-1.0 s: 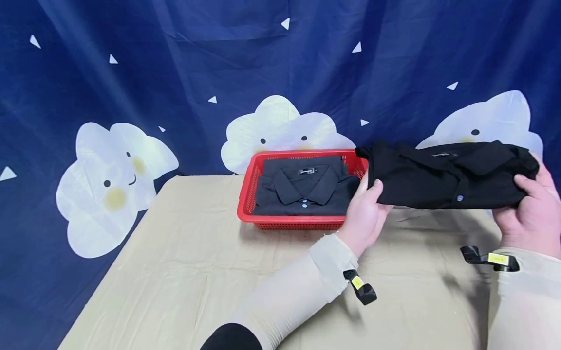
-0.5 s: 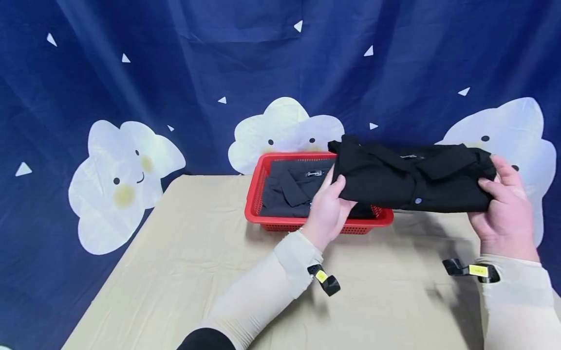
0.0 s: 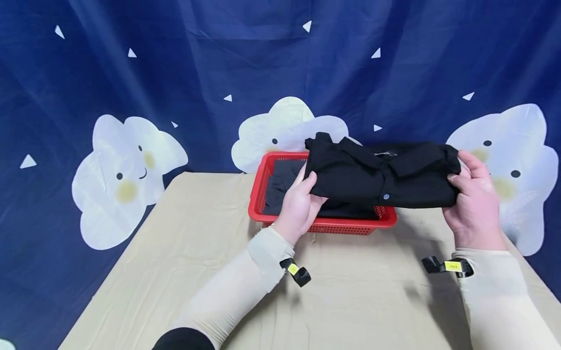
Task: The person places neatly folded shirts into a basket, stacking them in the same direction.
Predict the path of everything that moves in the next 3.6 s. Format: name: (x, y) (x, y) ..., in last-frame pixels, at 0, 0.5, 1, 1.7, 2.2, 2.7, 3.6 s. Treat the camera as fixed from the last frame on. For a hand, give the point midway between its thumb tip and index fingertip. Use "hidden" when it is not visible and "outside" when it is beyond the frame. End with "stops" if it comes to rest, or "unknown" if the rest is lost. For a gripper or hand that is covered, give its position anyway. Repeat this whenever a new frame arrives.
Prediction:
folded black polo shirt: (383, 174) (355, 167) (334, 162) (324, 178) (324, 184) (323, 188) (322, 190)
left hand: (315, 161) (288, 157) (270, 154) (271, 162) (276, 167) (276, 178) unknown
right hand: (454, 164) (422, 154) (398, 146) (376, 160) (372, 163) (372, 171) unknown

